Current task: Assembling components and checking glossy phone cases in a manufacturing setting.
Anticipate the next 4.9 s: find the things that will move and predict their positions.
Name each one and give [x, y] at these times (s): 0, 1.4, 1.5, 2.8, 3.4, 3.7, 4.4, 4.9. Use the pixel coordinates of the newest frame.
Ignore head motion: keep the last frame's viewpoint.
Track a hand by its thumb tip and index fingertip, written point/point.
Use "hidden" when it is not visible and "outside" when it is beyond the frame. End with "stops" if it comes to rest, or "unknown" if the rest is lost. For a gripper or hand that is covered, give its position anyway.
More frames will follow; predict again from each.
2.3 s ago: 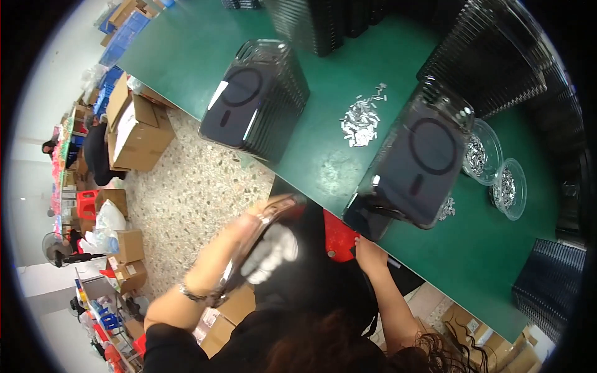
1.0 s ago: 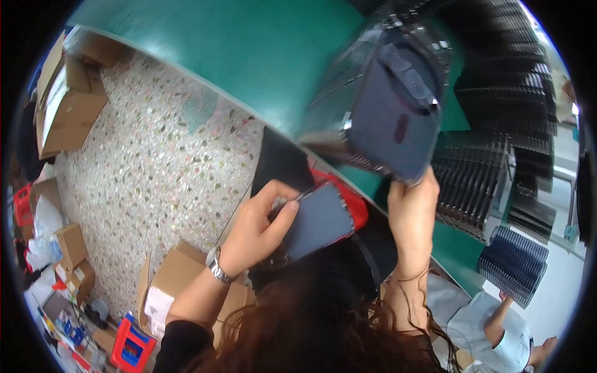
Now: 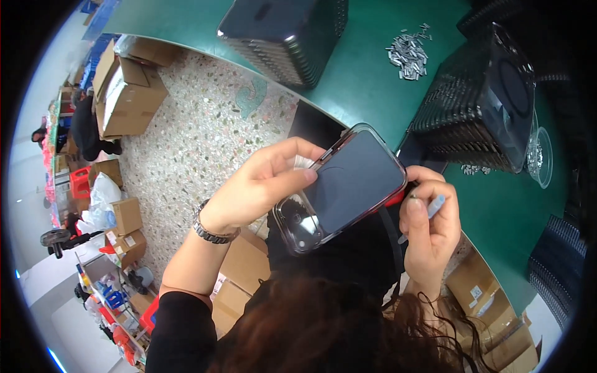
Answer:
clear phone case with dark back: [338, 189] [291, 188] [291, 183] [292, 200] [318, 216] [317, 213] [320, 213] [326, 216]
thin pale blue pen-like tool: [423, 218] [341, 200] [337, 197] [370, 202] [365, 196] [367, 194] hidden hidden
left hand: [317, 175]/[327, 161] [291, 175]/[279, 141] [275, 167]/[250, 140] [281, 181]/[285, 177] [323, 194]/[325, 192] [326, 191]/[327, 186] [324, 196]/[324, 192] [326, 197]/[327, 191]
right hand: [411, 200]/[412, 195] [322, 205]/[322, 200] [320, 201]/[320, 196] [344, 194]/[344, 186] [343, 201]/[342, 190] [343, 195]/[343, 186] [335, 199]/[334, 190] [338, 194]/[338, 189]

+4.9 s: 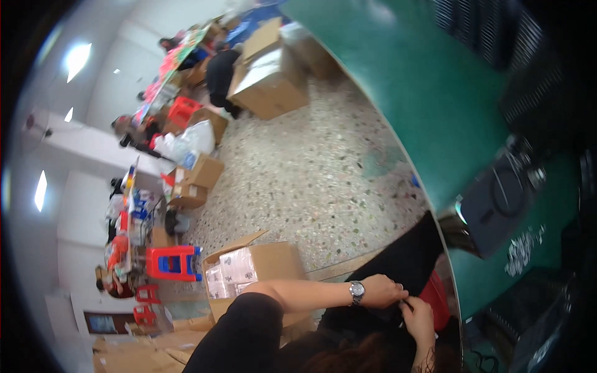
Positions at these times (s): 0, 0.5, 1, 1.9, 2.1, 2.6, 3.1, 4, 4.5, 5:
clear phone case with dark back: [382, 313] [378, 314] [417, 301] [389, 313] [387, 312] [388, 325] [391, 319] [399, 323] [397, 337] [388, 335]
thin pale blue pen-like tool: hidden [415, 331] outside [509, 337] [509, 335] hidden hidden outside [423, 361] [425, 343]
left hand: [392, 301]/[396, 296] [404, 301]/[405, 295] [412, 297]/[416, 288] [392, 303]/[396, 293] [391, 302]/[396, 293] [394, 316]/[398, 307] [399, 308]/[403, 301] [410, 311]/[410, 309] [415, 326]/[416, 323] [408, 322]/[409, 319]
right hand: [402, 303]/[404, 299] [403, 313]/[410, 306] [490, 361]/[493, 358] [503, 332]/[512, 328] [504, 331]/[513, 327] [500, 335]/[511, 329] [495, 331]/[502, 332] outside/[483, 371] [417, 359]/[426, 355] [410, 336]/[416, 332]

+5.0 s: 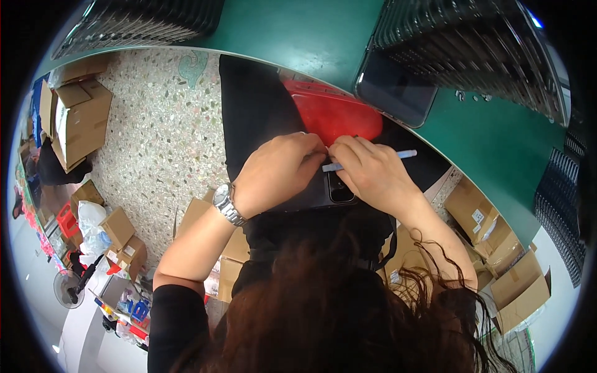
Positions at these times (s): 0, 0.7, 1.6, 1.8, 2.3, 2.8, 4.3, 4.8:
clear phone case with dark back: [311, 189] [318, 176] [293, 170] [294, 172] [309, 158] [305, 153] hidden hidden
thin pale blue pen-like tool: [368, 160] [341, 152] hidden hidden hidden hidden hidden hidden
left hand: [316, 156]/[316, 151] [324, 153]/[319, 147] [303, 147]/[300, 140] [299, 147]/[299, 138] [306, 140]/[307, 131] [300, 137]/[298, 131] unknown
right hand: [341, 166]/[341, 158] [333, 152]/[328, 142] [312, 145]/[315, 144] [311, 142]/[314, 142] [316, 138]/[318, 136] [306, 132]/[309, 129] [327, 120]/[325, 110] [330, 119]/[328, 109]

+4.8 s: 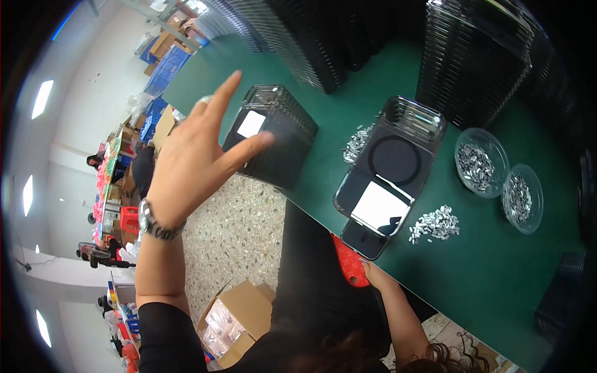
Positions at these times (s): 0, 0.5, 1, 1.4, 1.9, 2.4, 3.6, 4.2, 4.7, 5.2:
clear phone case with dark back: [392, 166] [405, 152] [290, 273] [322, 283] [323, 290] [326, 296] [322, 288] [313, 275] [313, 284] [316, 279]
thin pale blue pen-like tool: hidden hidden [444, 266] [446, 259] [347, 282] [355, 283] [368, 287] [353, 269] [352, 279] [299, 254]
left hand: [276, 147]/[241, 80] [414, 148]/[403, 63] [281, 260]/[295, 238] [316, 262]/[320, 257] [326, 272]/[331, 268] [329, 278]/[336, 274] [328, 274]/[328, 271] [319, 258]/[320, 254] [321, 267]/[317, 262] [319, 261]/[320, 259]
right hand: [365, 259]/[368, 252] [371, 256]/[374, 253] [429, 262]/[431, 253] [436, 244]/[441, 241] [347, 287]/[346, 278] [344, 282]/[345, 278] [336, 278]/[340, 274] [333, 265]/[338, 249] [329, 271]/[333, 263] [304, 234]/[311, 207]

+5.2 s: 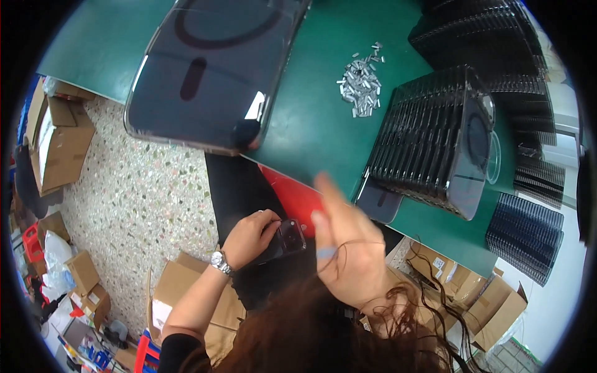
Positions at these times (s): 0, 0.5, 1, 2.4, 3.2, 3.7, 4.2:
clear phone case with dark back: [275, 244] [276, 237] [275, 241] [298, 248] [288, 236] [269, 228] [72, 110]
thin pale blue pen-like tool: [326, 253] [335, 156] hidden [330, 222] hidden hidden hidden
left hand: [277, 225]/[275, 221] [274, 220]/[271, 219] [271, 224]/[270, 220] [295, 227]/[291, 225] [288, 223]/[291, 212] [291, 219]/[287, 220] [134, 90]/[76, 31]
right hand: [314, 218]/[320, 176] [337, 149]/[357, 121] [329, 162]/[343, 130] [313, 221]/[312, 215] [299, 218]/[301, 216] [298, 219]/[293, 210] [308, 202]/[306, 195]

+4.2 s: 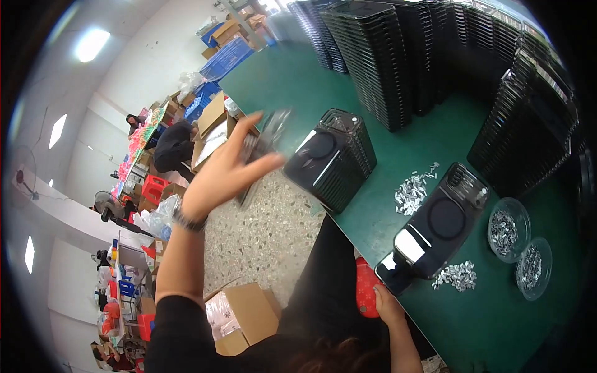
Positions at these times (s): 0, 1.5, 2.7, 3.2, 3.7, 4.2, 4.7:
clear phone case with dark back: [261, 154] [324, 154] stops
clear phone case with dark back: [443, 220] [276, 229] [335, 308] [329, 318] [329, 314] [333, 312] [333, 316]
thin pale blue pen-like tool: hidden [366, 330] [358, 329] [368, 315] [355, 306] [364, 309] [377, 316]
left hand: [282, 161]/[266, 123] [256, 203]/[311, 157] [346, 292]/[350, 290] [344, 303]/[346, 303] [344, 302]/[344, 299] stops
right hand: [379, 294]/[382, 288] [349, 320]/[353, 319] [360, 323]/[361, 313] [354, 314]/[352, 308] [353, 304]/[355, 303] [350, 302]/[352, 296] [354, 300]/[356, 302]

